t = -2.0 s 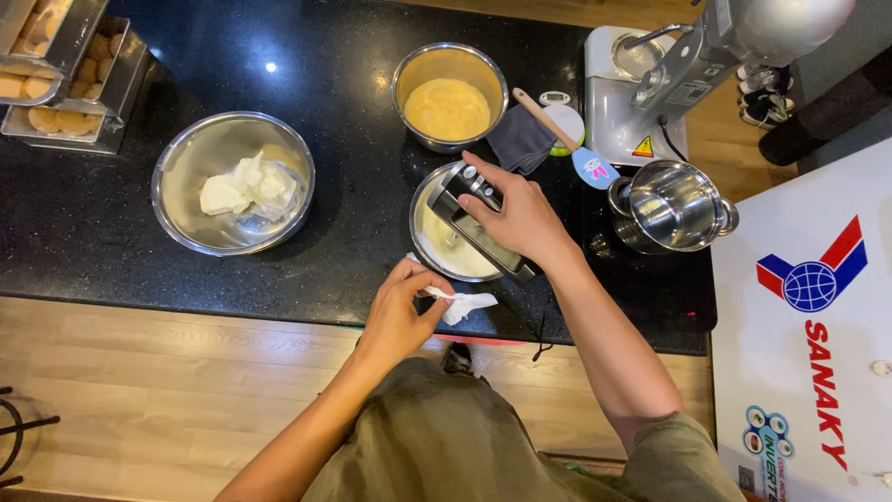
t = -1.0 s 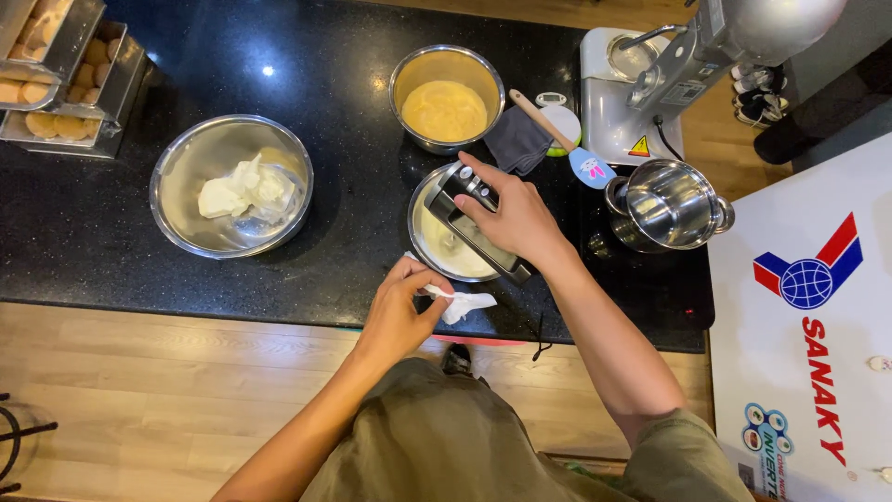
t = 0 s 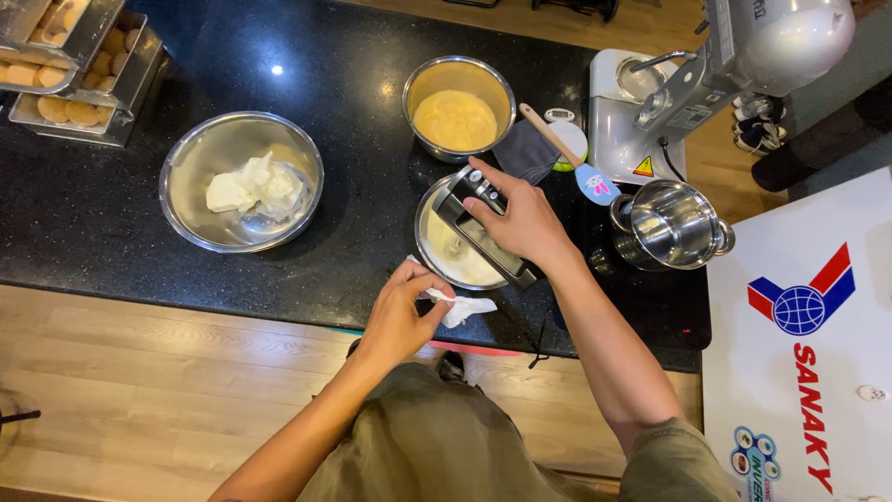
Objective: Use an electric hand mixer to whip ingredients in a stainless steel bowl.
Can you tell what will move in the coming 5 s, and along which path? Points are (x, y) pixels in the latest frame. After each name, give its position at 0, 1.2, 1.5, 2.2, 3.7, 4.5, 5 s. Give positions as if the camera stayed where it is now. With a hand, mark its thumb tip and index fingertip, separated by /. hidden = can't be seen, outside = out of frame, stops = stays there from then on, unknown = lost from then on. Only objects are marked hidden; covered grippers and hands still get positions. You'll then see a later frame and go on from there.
black electric hand mixer: (486, 226) (475, 224) (468, 205) (508, 217) (488, 219) stops
right hand: (465, 207)/(471, 156) (450, 206)/(451, 160) (446, 183)/(448, 137) (490, 195)/(497, 151) (473, 199)/(480, 151) (470, 206)/(476, 158) (469, 206)/(474, 159)

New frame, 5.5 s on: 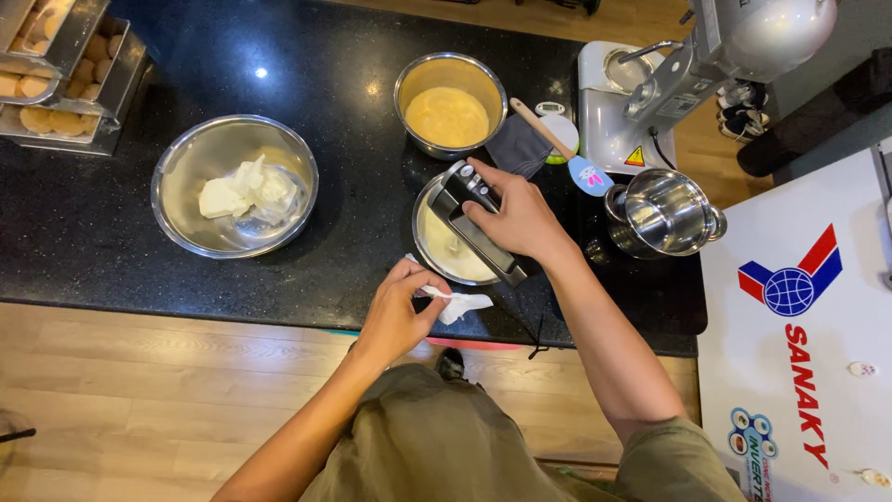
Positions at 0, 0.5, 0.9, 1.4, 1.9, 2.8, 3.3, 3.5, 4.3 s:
black electric hand mixer: (478, 220) (477, 225) (465, 208) (494, 201) (493, 225) (480, 221) stops
right hand: (467, 210)/(469, 158) (474, 221)/(473, 164) (462, 201)/(463, 149) (490, 185)/(496, 144) (484, 213)/(489, 169) (483, 176)/(475, 166) (488, 173)/(478, 168) (483, 177)/(473, 163) (467, 207)/(473, 158)

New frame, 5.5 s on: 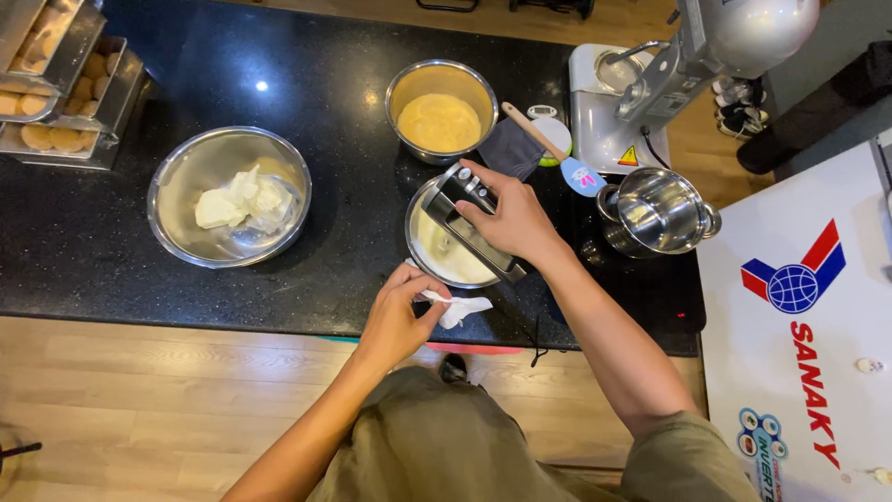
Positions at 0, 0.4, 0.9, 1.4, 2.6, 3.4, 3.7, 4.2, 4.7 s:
black electric hand mixer: (474, 220) (477, 224) (476, 219) (477, 217) (498, 228) (486, 229) (481, 234) (485, 226) (480, 221)
white paper tissue: (459, 308) (461, 310) (456, 317) (450, 325) (426, 286) (467, 297) stops
left hand: (446, 303)/(444, 295) (445, 305)/(444, 298) (441, 314)/(441, 304) (435, 328)/(434, 319) (429, 305)/(429, 295) (452, 306)/(452, 296) stops
right hand: (460, 210)/(464, 161) (461, 209)/(465, 161) (463, 204)/(467, 156) (463, 202)/(468, 153) (486, 212)/(504, 166) (473, 219)/(482, 167) (467, 221)/(473, 169) (471, 215)/(476, 165) (469, 209)/(476, 159)

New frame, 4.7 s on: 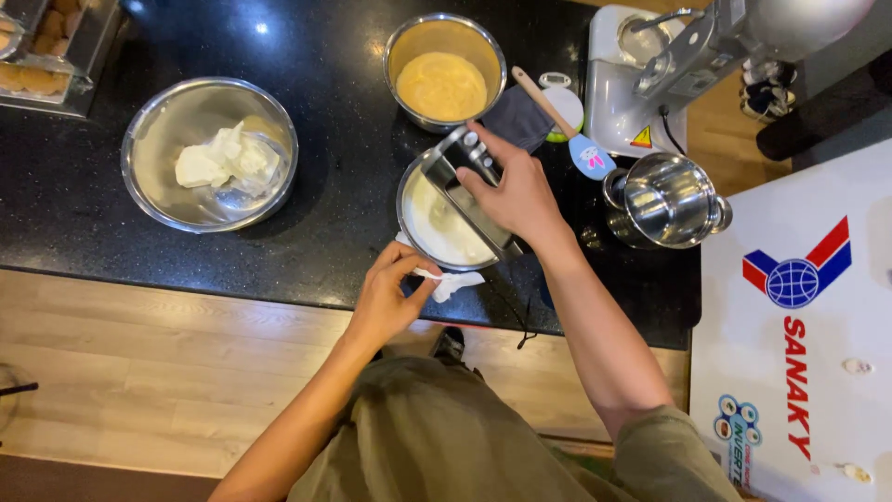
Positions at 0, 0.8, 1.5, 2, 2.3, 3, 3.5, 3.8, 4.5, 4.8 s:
black electric hand mixer: (472, 191) (481, 196) (485, 194) (475, 204) (476, 209) (484, 196) (484, 206) (479, 196) (477, 212) (486, 226)
white paper tissue: (450, 283) (433, 300) (378, 259) (500, 305) (522, 284) (506, 284) (506, 284) (506, 284) (506, 284) (503, 296)
left hand: (436, 278)/(434, 269) (422, 293)/(419, 285) (372, 250)/(362, 250) (489, 298)/(484, 289) (505, 300)/(509, 281) (395, 223)/(410, 235) (399, 187)/(417, 216) (394, 234)/(423, 255) (513, 336)/(519, 313) (520, 333)/(517, 293)
right hand: (461, 177)/(472, 122) (466, 183)/(476, 126) (471, 185)/(481, 127) (459, 192)/(467, 132) (458, 195)/(467, 135) (471, 181)/(486, 128) (469, 189)/(490, 136) (466, 182)/(485, 129) (462, 202)/(474, 143) (470, 208)/(483, 152)

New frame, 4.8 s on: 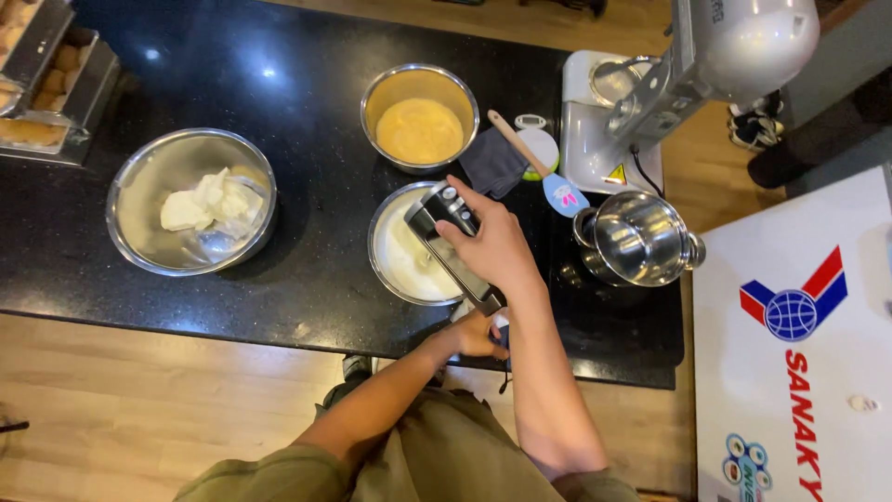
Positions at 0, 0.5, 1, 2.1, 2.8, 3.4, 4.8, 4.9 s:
black electric hand mixer: (456, 244) (461, 238) (467, 236) (452, 231) (450, 230) (444, 220) (478, 224) (478, 224)
white paper tissue: (481, 314) (397, 315) (399, 302) (390, 308) stops
left hand: (504, 352)/(501, 312) (398, 320)/(389, 313) (393, 309)/(391, 293) (386, 251)/(410, 261) (368, 239)/(387, 252) (428, 208)/(418, 157) (460, 220)/(445, 172) (457, 223)/(444, 168)
right hand: (439, 227)/(452, 174) (443, 223)/(455, 170) (451, 222)/(467, 171) (441, 215)/(458, 166) (429, 224)/(454, 181) (428, 214)/(448, 174) (492, 243)/(519, 231) (494, 242)/(520, 233)

